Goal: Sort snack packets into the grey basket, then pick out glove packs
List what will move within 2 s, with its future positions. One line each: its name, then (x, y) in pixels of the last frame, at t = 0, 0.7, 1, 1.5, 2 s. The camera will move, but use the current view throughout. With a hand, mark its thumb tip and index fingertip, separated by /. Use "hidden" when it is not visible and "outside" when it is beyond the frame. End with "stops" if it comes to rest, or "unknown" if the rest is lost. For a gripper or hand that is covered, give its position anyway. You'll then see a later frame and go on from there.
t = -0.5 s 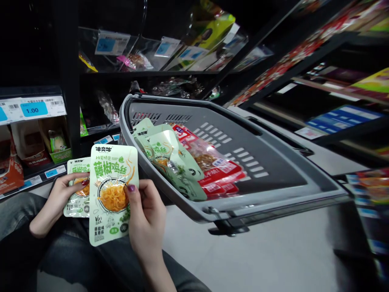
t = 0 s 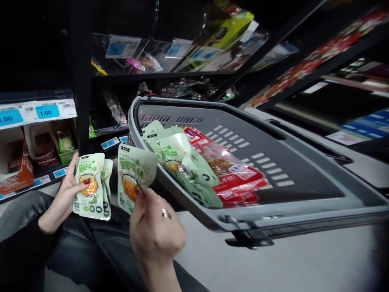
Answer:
green snack packet: (89, 187) (92, 190) (99, 186) (111, 182) (137, 200)
left hand: (91, 180)/(77, 154) (94, 184)/(94, 177) (92, 179)/(94, 174) (85, 173)/(83, 162) (88, 174)/(86, 163)
right hand: (137, 191)/(135, 189) (100, 189)/(110, 185) (103, 189)/(108, 186) (120, 186)/(124, 185) (123, 193)/(116, 203)

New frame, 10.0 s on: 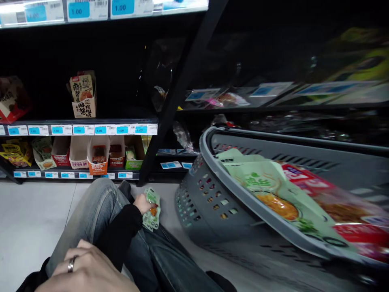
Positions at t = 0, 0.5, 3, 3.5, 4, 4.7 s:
green snack packet: (150, 202) (147, 192) (149, 199) (149, 200) (149, 200) (167, 204)
right hand: outside (141, 212)/(143, 221) unknown

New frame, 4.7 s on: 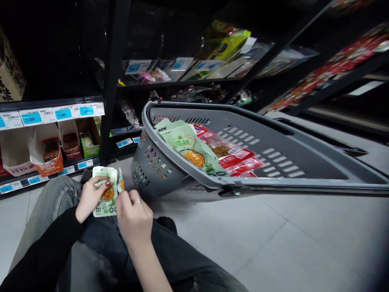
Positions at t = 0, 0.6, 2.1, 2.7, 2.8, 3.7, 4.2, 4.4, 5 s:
green snack packet: (120, 185) (111, 193) (193, 145) stops
green snack packet: (105, 192) (97, 211) (111, 190) (113, 190) (113, 191) (110, 190) (108, 190) (108, 182) (124, 185)
left hand: (108, 182)/(110, 180) (108, 182)/(111, 182) (110, 184)/(107, 170) (111, 186)/(109, 174) (111, 186)/(109, 174) (106, 179)/(109, 178) (104, 179)/(107, 177) (104, 181)/(107, 178) (110, 185)/(111, 177)
right hand: (121, 193)/(118, 201) (120, 191)/(123, 194) (142, 184)/(145, 191) (120, 188)/(123, 196) (119, 188)/(122, 196) (121, 190)/(121, 187) (120, 189)/(121, 188) (107, 196)/(115, 182) (131, 187)/(127, 184)

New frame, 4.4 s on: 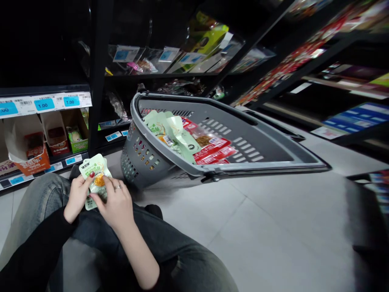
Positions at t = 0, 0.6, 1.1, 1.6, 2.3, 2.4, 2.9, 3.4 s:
green snack packet: hidden (93, 185) (100, 190) (98, 190) (103, 187) (103, 188) (104, 181) (103, 184)
green snack packet: (97, 177) (113, 178) (203, 120) (169, 132) (166, 139) stops
left hand: (94, 175)/(96, 172) (99, 179)/(100, 171) (103, 182)/(104, 174) (102, 183)/(104, 176) (102, 180)/(103, 174) (102, 181)/(103, 174) (109, 189)/(113, 178) (101, 182)/(107, 179)
right hand: (97, 191)/(104, 176) (120, 180)/(116, 177) (206, 132)/(204, 129) (181, 139)/(181, 139) (132, 179)/(131, 189) (117, 186)/(116, 193) (105, 197)/(105, 198) (117, 187)/(117, 190)

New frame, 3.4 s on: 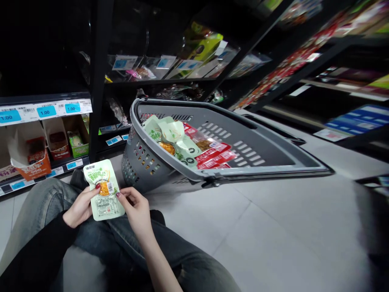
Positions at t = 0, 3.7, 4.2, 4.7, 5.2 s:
green snack packet: (104, 190) hidden (191, 143) stops
stack of green snack packets: hidden (57, 221) (89, 179) (95, 188) (94, 187)
green snack packet: hidden (78, 207) (94, 176) (92, 175) (110, 166)
left hand: (102, 187)/(107, 184) (64, 191)/(50, 171) (82, 169)/(87, 165) (92, 180)/(94, 168) (100, 194)/(101, 170)
right hand: (118, 192)/(118, 195) (79, 218)/(81, 183) (95, 180)/(101, 166) (95, 176)/(99, 169) (110, 169)/(116, 167)

